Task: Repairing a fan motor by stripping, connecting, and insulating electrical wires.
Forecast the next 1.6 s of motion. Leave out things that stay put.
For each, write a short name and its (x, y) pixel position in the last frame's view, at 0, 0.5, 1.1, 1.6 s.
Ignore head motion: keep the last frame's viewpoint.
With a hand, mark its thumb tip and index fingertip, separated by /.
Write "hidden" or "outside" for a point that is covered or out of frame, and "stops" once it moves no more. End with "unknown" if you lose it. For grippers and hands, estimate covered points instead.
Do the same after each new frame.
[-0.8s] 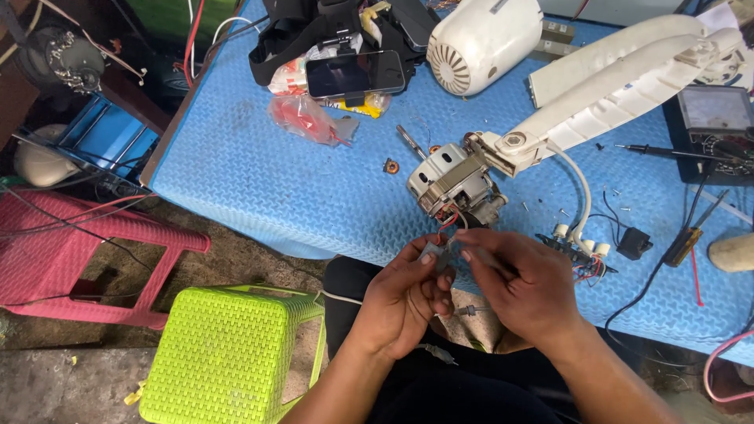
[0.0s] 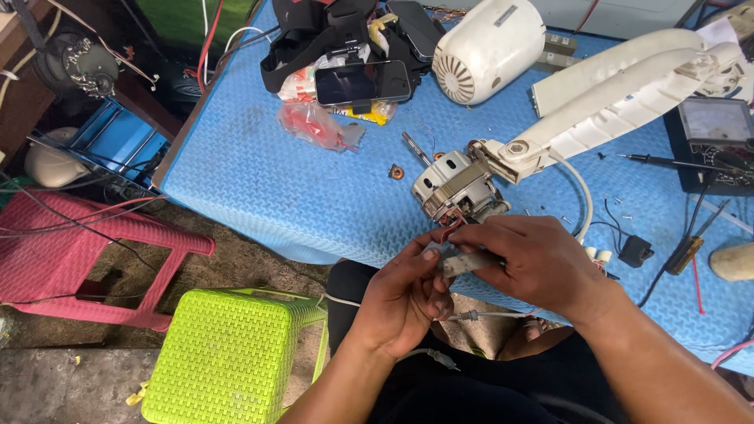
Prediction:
flat metal cutter blade: (468, 261) (471, 250) (488, 264) (474, 270)
left hand: (431, 252)/(446, 239) (454, 266)/(443, 217) (436, 250)/(443, 216) (433, 247)/(449, 223)
right hand: (467, 265)/(454, 237) (481, 261)/(466, 238) (484, 251)/(467, 234) (472, 248)/(461, 233)

